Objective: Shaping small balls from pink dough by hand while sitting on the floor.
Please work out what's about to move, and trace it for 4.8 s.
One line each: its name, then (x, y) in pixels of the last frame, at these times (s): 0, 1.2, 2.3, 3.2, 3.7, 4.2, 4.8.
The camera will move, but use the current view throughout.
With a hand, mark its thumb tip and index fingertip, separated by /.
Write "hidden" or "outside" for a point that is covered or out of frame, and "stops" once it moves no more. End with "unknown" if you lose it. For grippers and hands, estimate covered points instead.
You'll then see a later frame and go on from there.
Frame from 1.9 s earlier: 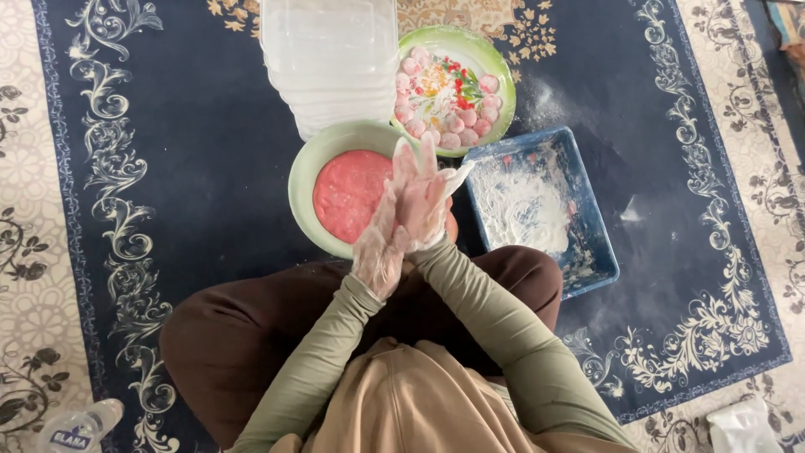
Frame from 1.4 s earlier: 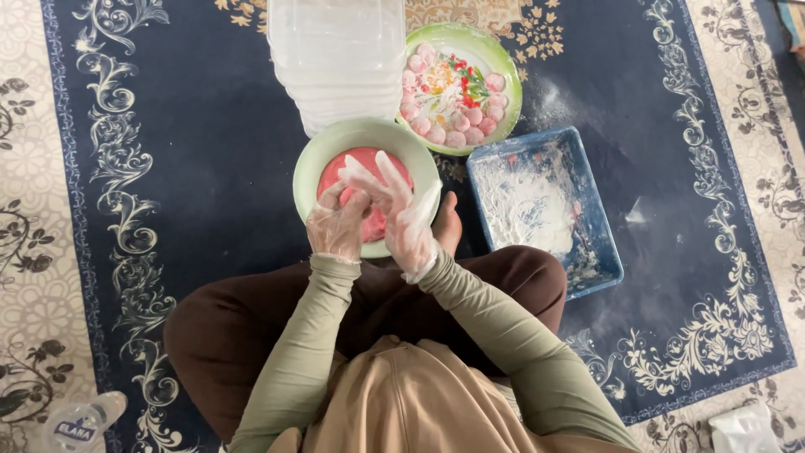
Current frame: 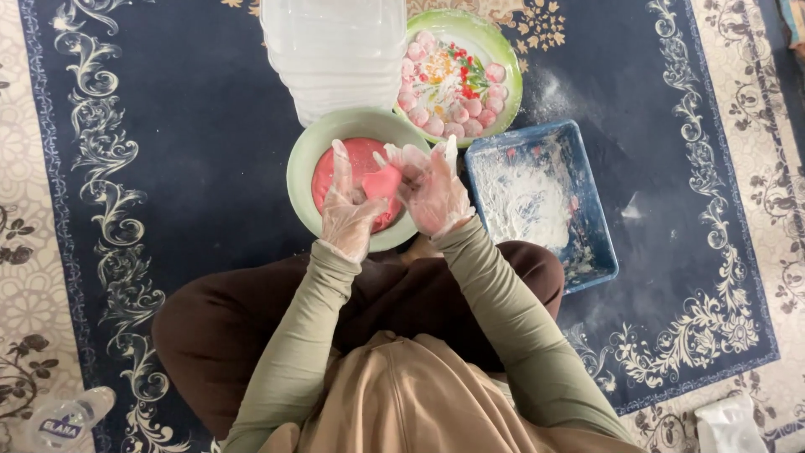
small pink dough ball: (380, 184) (367, 170) (349, 172) (360, 197) (371, 193) (354, 187) (357, 193)
left hand: (384, 204)/(333, 143) (365, 172)/(328, 135) (342, 177)/(309, 151) (359, 194)/(299, 178) (352, 191)/(326, 163) (338, 172)/(334, 152) (349, 181)/(343, 160)
right hand: (446, 146)/(407, 148) (443, 159)/(423, 122) (395, 221)/(375, 156) (461, 187)/(401, 146) (457, 183)/(405, 150) (469, 184)/(413, 143) (454, 186)/(394, 147)

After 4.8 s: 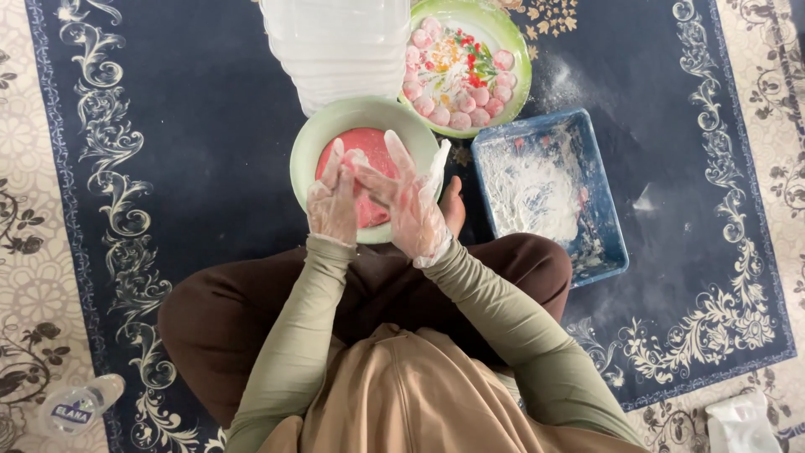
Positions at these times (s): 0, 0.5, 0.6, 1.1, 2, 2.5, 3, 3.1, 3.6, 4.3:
small pink dough ball: (357, 184) (378, 187) (382, 188) (402, 191) (383, 208) (399, 207) hidden hidden hidden (393, 210)
left hand: (350, 171)/(343, 149) (389, 197)/(400, 181) (395, 190)/(404, 177) (404, 196)/(400, 161) (385, 187)/(378, 157) (385, 190)/(391, 145) (392, 203)/(413, 150) (387, 185)/(401, 131) (396, 189)/(393, 158) (377, 182)/(380, 133)
right hand: (456, 176)/(394, 136) (390, 202)/(381, 143) (440, 168)/(412, 129) (433, 157)/(456, 122) (457, 178)/(409, 151) (454, 173)/(423, 141) (447, 175)/(422, 146) (451, 175)/(416, 143) (457, 177)/(423, 148) (468, 175)/(414, 139)

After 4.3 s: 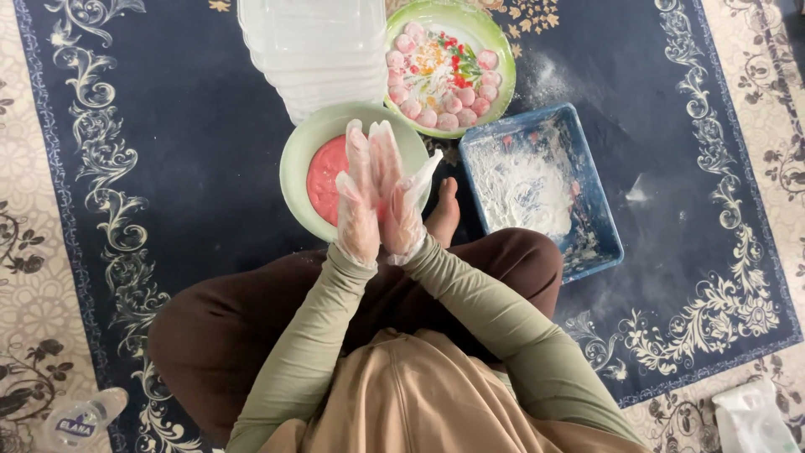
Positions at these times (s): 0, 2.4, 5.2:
small pink dough ball: (379, 211) (361, 215) (370, 210)
left hand: (359, 185)/(360, 137) (338, 179)/(342, 142) (333, 185)/(348, 145)
right hand: (452, 173)/(395, 141) (452, 184)/(411, 157) (451, 171)/(399, 146)

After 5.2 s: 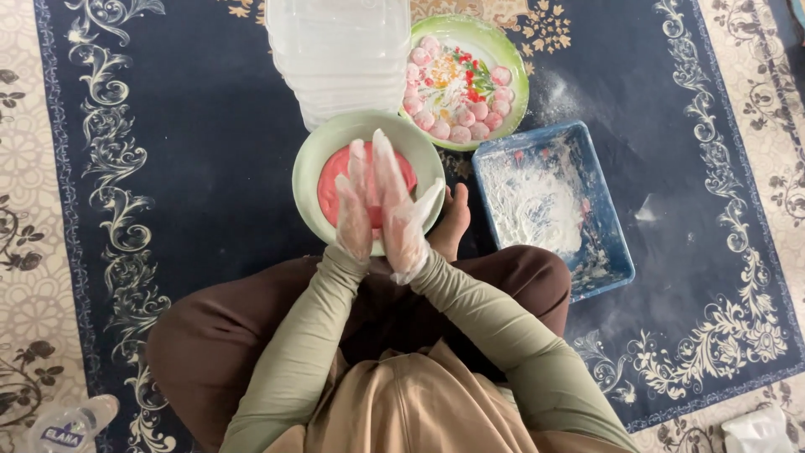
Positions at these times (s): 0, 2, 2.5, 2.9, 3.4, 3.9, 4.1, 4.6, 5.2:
small pink dough ball: (375, 216) hidden (395, 215) (413, 207) (433, 197) (451, 188) (519, 183) (495, 202) (499, 192)
left hand: (339, 190)/(355, 151) (338, 185)/(364, 147) (395, 209)/(390, 161) (366, 185)/(338, 149) (363, 198)/(369, 153) (346, 178)/(343, 166) (351, 176)/(343, 149) (346, 178)/(351, 165) (349, 178)/(353, 164)
right hand: (457, 180)/(406, 154) (454, 185)/(393, 152) (469, 180)/(420, 169) (450, 189)/(381, 169) (448, 190)/(395, 170) (493, 153)/(460, 151) (551, 140)/(519, 140) (509, 221)/(508, 197) (505, 191)/(500, 185)

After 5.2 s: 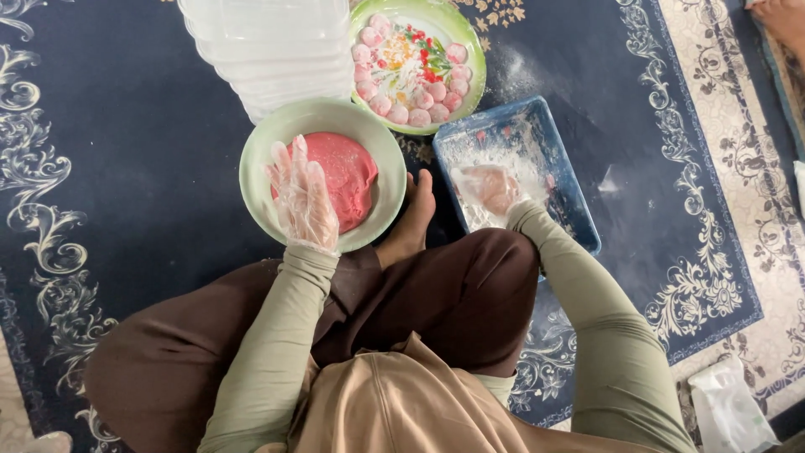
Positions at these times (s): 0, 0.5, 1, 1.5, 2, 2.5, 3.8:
small pink dough ball: (467, 177) (469, 169) hidden hidden hidden hidden (405, 94)
right hand: (472, 175)/(467, 169) (480, 161)/(479, 150) (450, 185)/(452, 188) (451, 199)/(455, 178) (491, 173)/(483, 173) (431, 100)/(424, 90) (426, 177)/(399, 168)

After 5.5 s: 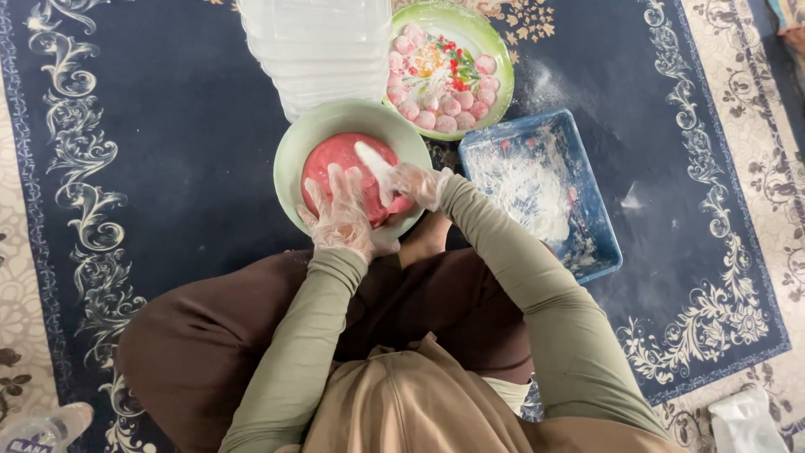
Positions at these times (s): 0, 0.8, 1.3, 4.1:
small piece of pink dough: (398, 203) (372, 183) (353, 180) (327, 171)
left hand: (387, 224)/(356, 167) (380, 181)/(366, 168) (371, 174)/(354, 161) (354, 165)/(318, 138)
right hand: (396, 189)/(390, 194) (408, 172)/(401, 149) (389, 174)/(394, 130) (398, 148)/(396, 115)

